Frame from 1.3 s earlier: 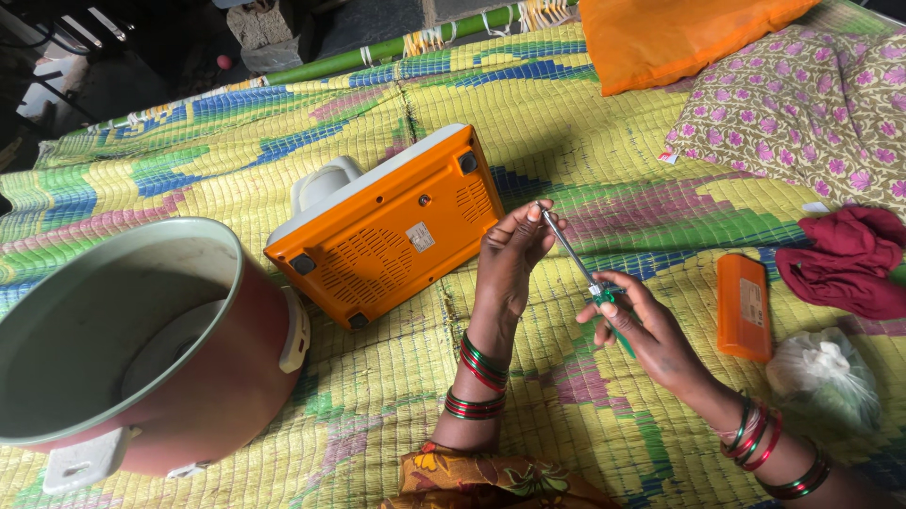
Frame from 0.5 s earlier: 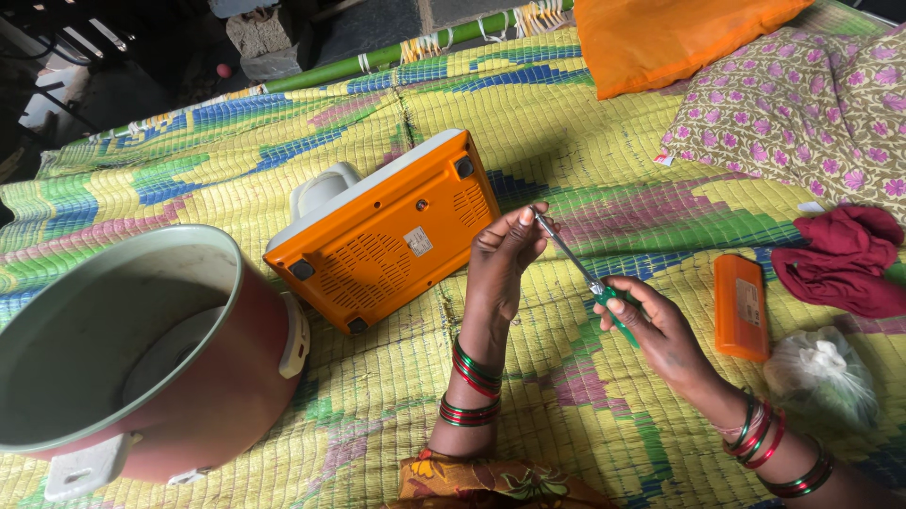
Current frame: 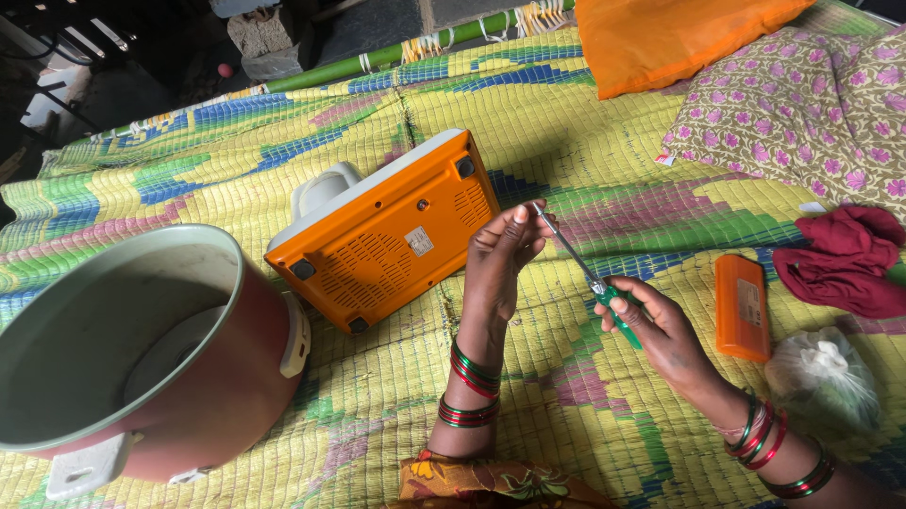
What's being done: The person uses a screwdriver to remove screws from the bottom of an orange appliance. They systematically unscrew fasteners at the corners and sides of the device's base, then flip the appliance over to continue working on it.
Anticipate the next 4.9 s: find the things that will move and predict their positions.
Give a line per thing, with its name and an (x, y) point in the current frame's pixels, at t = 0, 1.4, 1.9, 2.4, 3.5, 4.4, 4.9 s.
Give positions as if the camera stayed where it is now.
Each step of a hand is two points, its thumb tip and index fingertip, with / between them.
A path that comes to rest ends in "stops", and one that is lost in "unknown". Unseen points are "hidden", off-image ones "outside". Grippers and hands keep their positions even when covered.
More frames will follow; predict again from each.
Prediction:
orange and white appliance: (384, 230) (384, 230) (384, 230) (386, 230) (370, 217) (363, 202) (366, 200)
green-handled screwdriver: (595, 284) (598, 286) (600, 286) (603, 281) (607, 283) (593, 285) (579, 274)
left hand: (521, 212)/(539, 207) (518, 215)/(537, 208) (481, 231)/(488, 225) (470, 238)/(487, 242) (424, 247)/(436, 246) (409, 238)/(419, 235) (410, 235)/(420, 234)
right hand: (616, 303)/(598, 290) (625, 300)/(598, 299) (626, 299)/(601, 301) (629, 296)/(604, 298) (634, 297)/(609, 299) (617, 297)/(598, 298) (600, 284)/(587, 284)

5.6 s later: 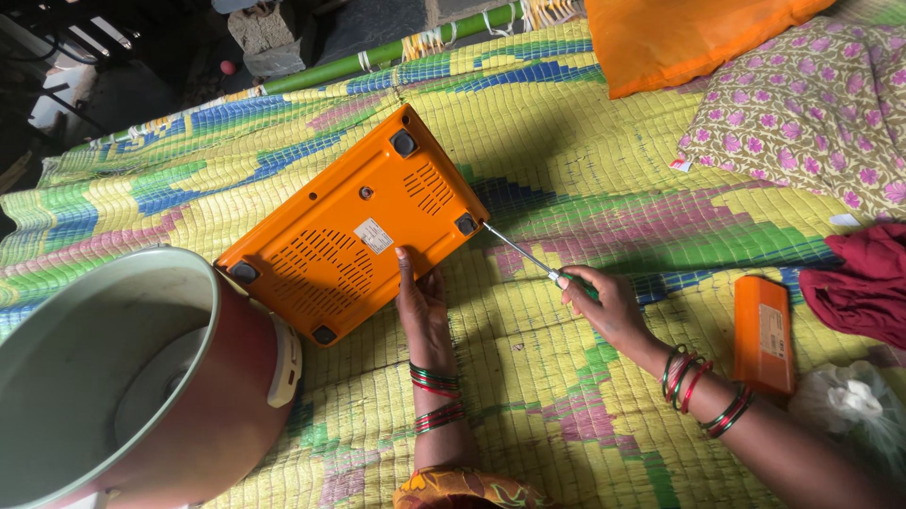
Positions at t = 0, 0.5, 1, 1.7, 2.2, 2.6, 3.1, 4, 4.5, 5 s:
green-handled screwdriver: (552, 273) (549, 270) (546, 272) (542, 268) (531, 258) (520, 255) (525, 258) (521, 255) (537, 256) (539, 246)
right hand: (563, 286)/(558, 278) (559, 281)/(558, 273) (552, 281)/(554, 274) (549, 276)/(550, 274) (544, 280)/(539, 250) (549, 270)/(532, 242) (532, 271)/(532, 251) (545, 272)/(527, 258) (549, 263)/(541, 242) (555, 260)/(563, 226)

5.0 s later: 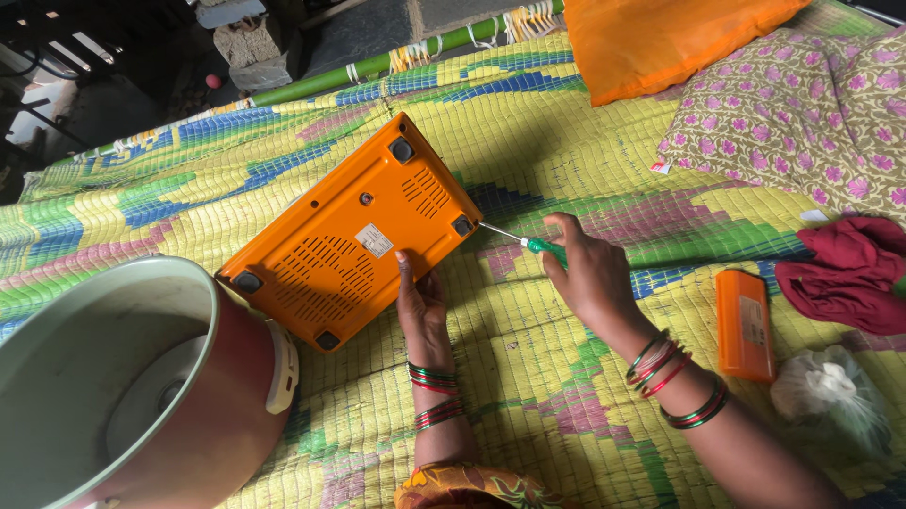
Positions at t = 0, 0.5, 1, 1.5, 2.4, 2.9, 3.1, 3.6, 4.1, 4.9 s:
green-handled screwdriver: (529, 245) (525, 245) (524, 242) (520, 257) (518, 254) (508, 232) (511, 234) (517, 233) stops
right hand: (546, 257)/(552, 224) (546, 272)/(546, 243) (540, 247)/(548, 241) (547, 284)/(537, 254) (532, 271)/(527, 244) (553, 252)/(523, 245) (562, 255)/(524, 244) (544, 255)/(550, 231) (547, 248)/(547, 229) (536, 251)/(538, 238)

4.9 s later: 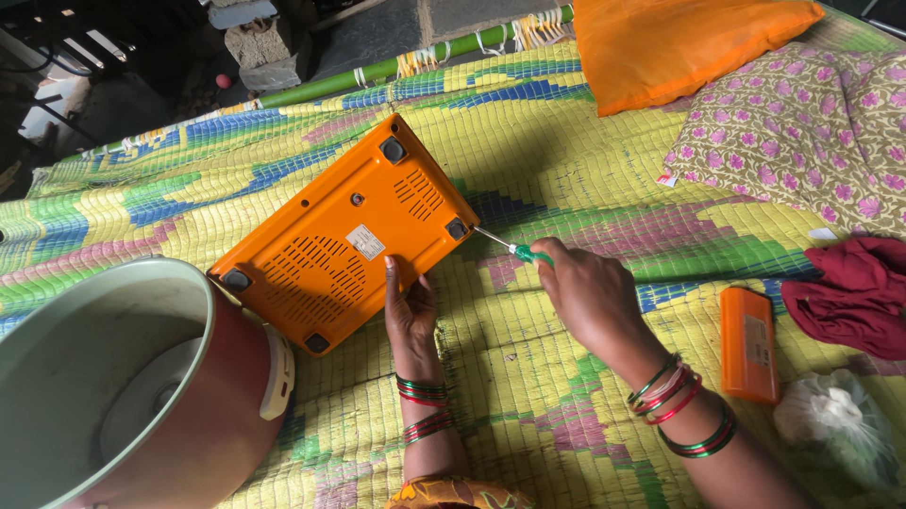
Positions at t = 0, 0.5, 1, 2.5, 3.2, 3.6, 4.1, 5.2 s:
green-handled screwdriver: (518, 250) (516, 256) (506, 264) (526, 235) (505, 274) (509, 268) (515, 265) (517, 257)
right hand: (537, 263)/(540, 249) (538, 292)/(531, 255) (524, 286)/(520, 261) (550, 232)/(569, 230) (516, 294)/(532, 298) (512, 288)/(523, 272) (533, 302)/(530, 285) (535, 267)/(538, 258)

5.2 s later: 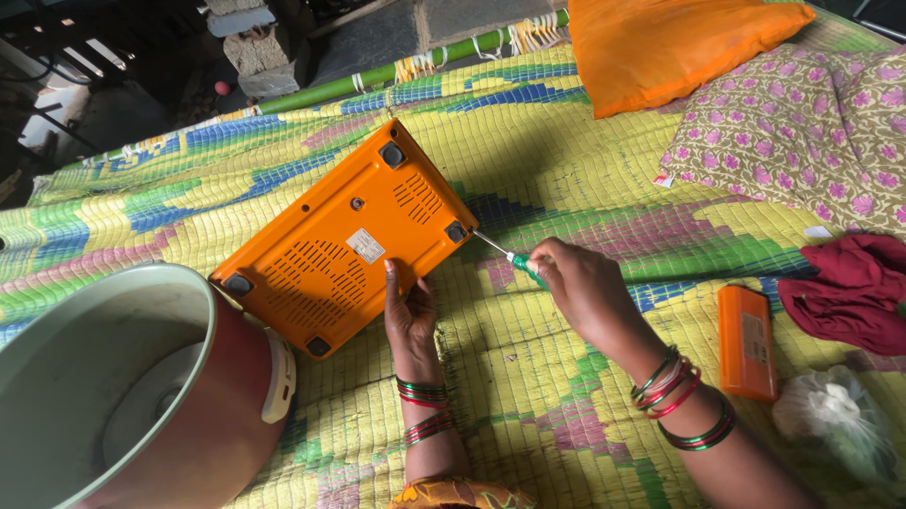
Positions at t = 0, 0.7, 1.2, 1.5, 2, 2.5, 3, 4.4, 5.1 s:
right hand: (533, 269)/(537, 260) (540, 269)/(546, 259) (543, 310)/(537, 278) (548, 281)/(547, 264) (550, 288)/(547, 267) (563, 297)/(553, 284) (562, 307)/(559, 271) (568, 305)/(558, 272) (563, 299)/(564, 275)

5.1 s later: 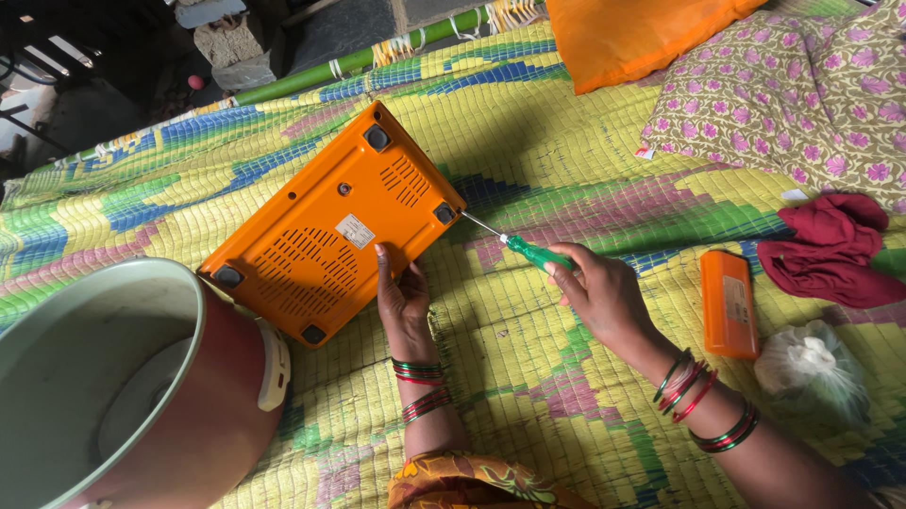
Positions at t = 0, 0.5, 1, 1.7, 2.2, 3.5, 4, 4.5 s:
orange and white appliance: (334, 226) (334, 225) (336, 222) (346, 231) (345, 215) (335, 205) (342, 217) (335, 215)
green-handled screwdriver: (517, 245) (514, 246) (517, 243) (514, 237) (534, 190) (534, 183) (618, 247) (520, 200)
left hand: (380, 253)/(388, 250) (379, 253)/(386, 251) (384, 258)/(393, 246) (375, 266)/(380, 249) (365, 256)/(372, 245) (340, 252)/(368, 240) (369, 267)/(369, 260) (359, 263)/(368, 249)
right hand: (551, 270)/(551, 248) (545, 282)/(539, 254) (545, 273)/(541, 250) (528, 249)/(534, 210) (462, 179)/(463, 156) (452, 197)/(449, 170) (502, 218)/(490, 191) (511, 235)/(497, 242)

